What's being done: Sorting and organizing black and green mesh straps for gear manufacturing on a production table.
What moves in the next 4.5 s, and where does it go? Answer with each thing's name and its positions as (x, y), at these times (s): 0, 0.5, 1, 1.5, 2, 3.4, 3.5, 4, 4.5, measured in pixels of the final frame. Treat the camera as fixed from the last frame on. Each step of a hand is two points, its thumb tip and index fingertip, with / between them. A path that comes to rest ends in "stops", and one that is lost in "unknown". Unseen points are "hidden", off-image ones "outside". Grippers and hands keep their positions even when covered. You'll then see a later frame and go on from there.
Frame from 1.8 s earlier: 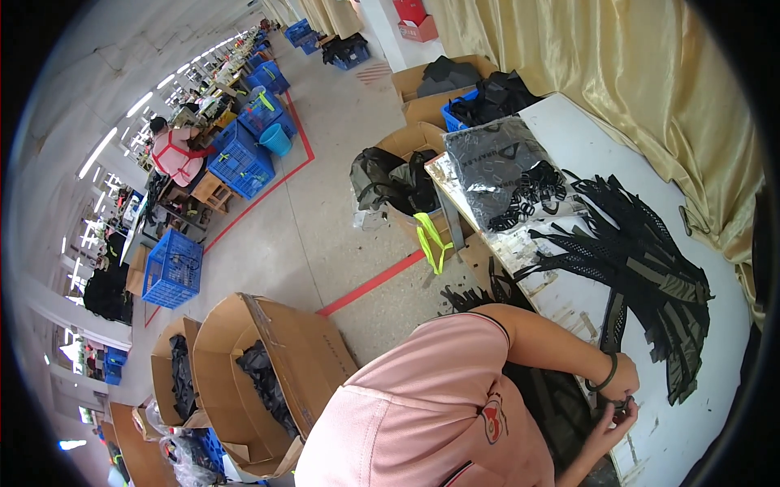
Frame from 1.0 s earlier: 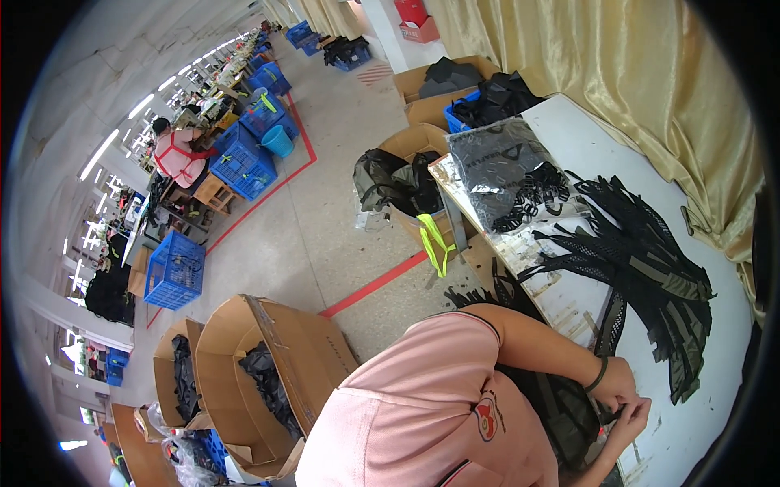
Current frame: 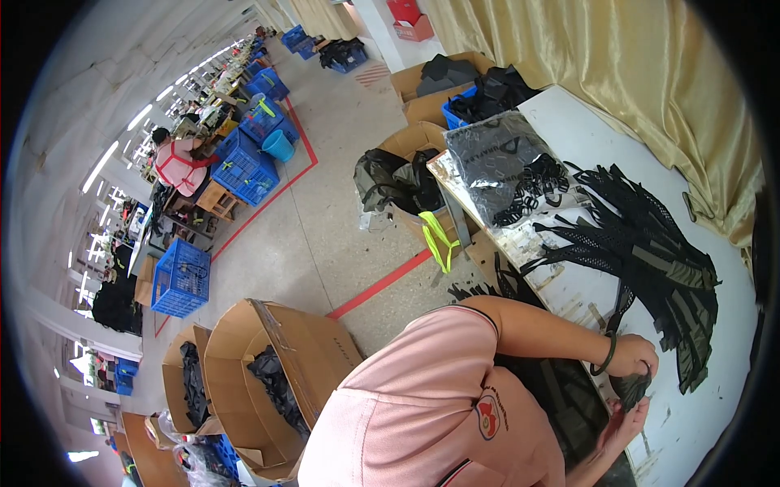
black and green mesh strap: (613, 326) (608, 325) (578, 389) (539, 364) (539, 364) hidden hidden hidden hidden
black and green mesh strap: hidden hidden hidden (648, 289) (627, 276) (583, 374) (583, 374) (565, 326) (582, 331)
left hand: (641, 378)/(648, 378) (632, 394)/(629, 382) (577, 352)/(576, 334) (538, 355)/(541, 337) (625, 338)/(645, 316) (631, 404)/(637, 392) (633, 403)/(636, 392) (626, 406)/(629, 397) (622, 412)/(626, 403)
right hand: (632, 408)/(638, 392) (650, 400)/(658, 387) (652, 462)/(649, 460) (677, 366)/(676, 364) (680, 339)/(691, 323) (641, 407)/(647, 396) (641, 406)/(647, 394) (642, 401)/(639, 400) (649, 402)/(637, 412)

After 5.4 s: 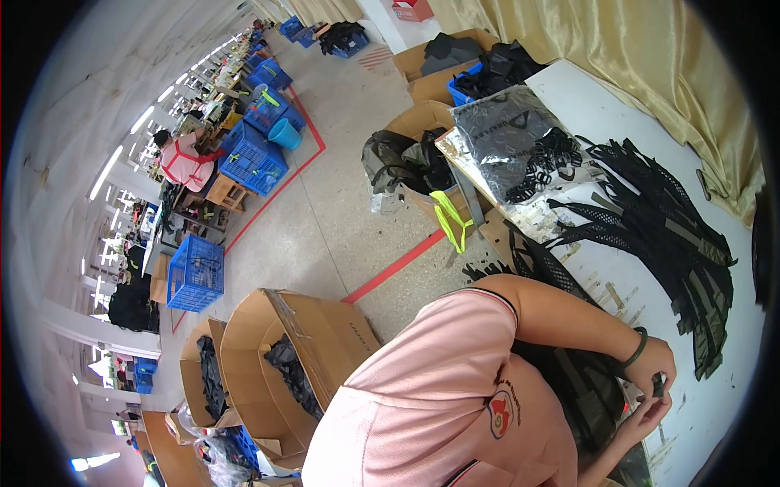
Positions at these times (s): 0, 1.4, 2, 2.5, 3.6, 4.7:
black and green mesh strap: (585, 300) (610, 345) (580, 362) (586, 363) hidden hidden
black and green mesh strap: hidden hidden hidden (654, 260) (583, 269) (585, 303)
left hand: (652, 395)/(658, 390) (624, 383)/(631, 361) (534, 357)/(541, 340) (566, 348)/(568, 330) (644, 365)/(644, 353) (625, 391)/(630, 380)
right hand: (656, 395)/(661, 388) (673, 412)/(671, 411) (637, 430)/(636, 433) (668, 353)/(686, 346) (618, 365)/(619, 346) (657, 371)/(651, 382)

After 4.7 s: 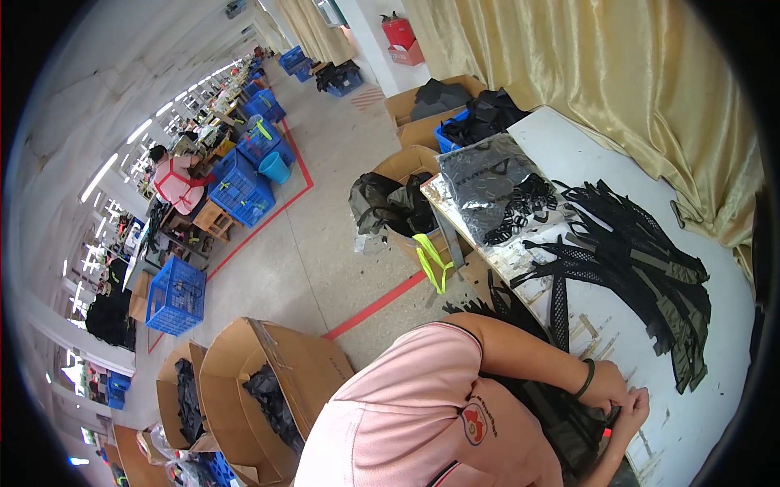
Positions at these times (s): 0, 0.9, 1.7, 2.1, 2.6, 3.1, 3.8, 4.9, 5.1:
black and green mesh strap: (561, 335) (555, 327) (570, 368) (549, 391) (553, 375) hidden hidden hidden hidden
black and green mesh strap: hidden hidden hidden (628, 289) (616, 271) (595, 277) (596, 298) (568, 331) (560, 327)
left hand: (604, 412)/(608, 401) (625, 402)/(627, 394) (612, 397)/(606, 390) (502, 374)/(498, 357) (551, 353)/(552, 336) (610, 346)/(626, 336) (623, 347)/(626, 344) (609, 401)/(613, 391) (622, 391)/(626, 385)
right hand: (635, 391)/(630, 402) (619, 407)/(625, 397) (645, 393)/(643, 395) (602, 455)/(604, 459) (639, 319)/(649, 308) (627, 356)/(628, 358) (621, 384)/(635, 373) (639, 388)/(630, 402) (640, 392)/(634, 394)

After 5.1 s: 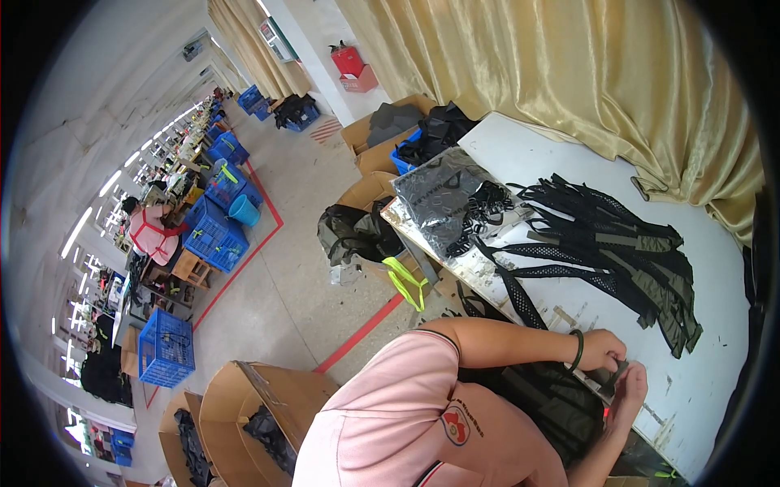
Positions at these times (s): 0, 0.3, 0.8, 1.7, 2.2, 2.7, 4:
black and green mesh strap: (536, 324) (535, 327) (564, 346) (553, 388) stops
black and green mesh strap: hidden hidden (627, 289) (611, 285) (579, 303) (574, 318) (568, 339)
left hand: (612, 372)/(615, 366) (622, 367)/(627, 366) (609, 354)/(605, 352) (505, 373)/(506, 346) (597, 348)/(613, 339) (607, 355)/(602, 348) (603, 352)/(608, 353)
right hand: (631, 370)/(625, 373) (621, 389)/(622, 376) (631, 371)/(633, 368) (645, 325)/(647, 338) (613, 357)/(611, 368) (621, 358)/(629, 351) (610, 363)/(613, 359)

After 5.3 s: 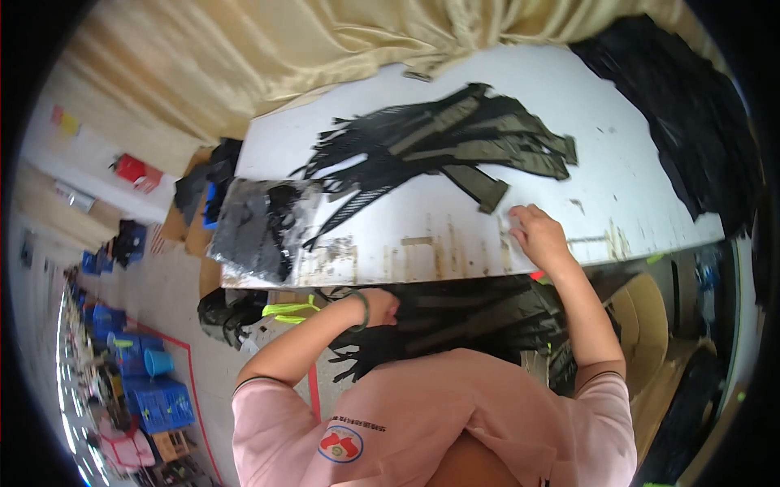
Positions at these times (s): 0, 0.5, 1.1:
black and green mesh strap: (408, 169) (373, 200) (365, 230)
left hand: (399, 324)/(391, 316) (461, 336)/(469, 310) (508, 257)/(504, 239)
right hand: (523, 234)/(523, 222) (518, 230)/(513, 221) (541, 253)/(541, 235)

